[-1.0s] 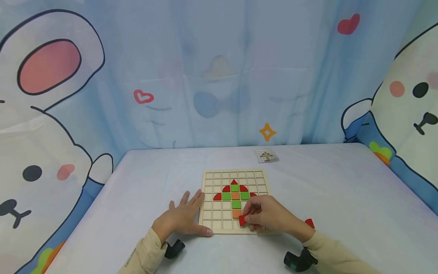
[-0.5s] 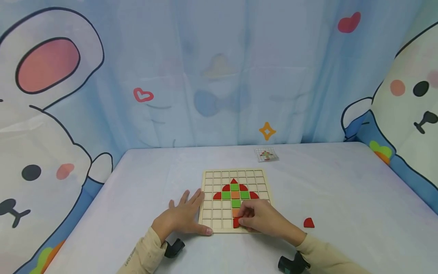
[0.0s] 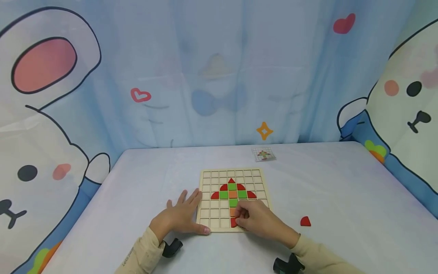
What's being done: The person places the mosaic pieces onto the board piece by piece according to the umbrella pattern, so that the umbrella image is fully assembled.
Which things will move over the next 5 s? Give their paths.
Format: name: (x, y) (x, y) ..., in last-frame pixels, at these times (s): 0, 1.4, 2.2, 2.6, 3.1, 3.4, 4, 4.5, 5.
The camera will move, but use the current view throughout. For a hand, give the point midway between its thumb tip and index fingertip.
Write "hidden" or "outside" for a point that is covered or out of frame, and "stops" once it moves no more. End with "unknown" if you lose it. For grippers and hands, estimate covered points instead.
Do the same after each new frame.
red quarter-circle mosaic piece: (305, 221) hidden (287, 206) (266, 204) (241, 206) (231, 212) (226, 221) stops

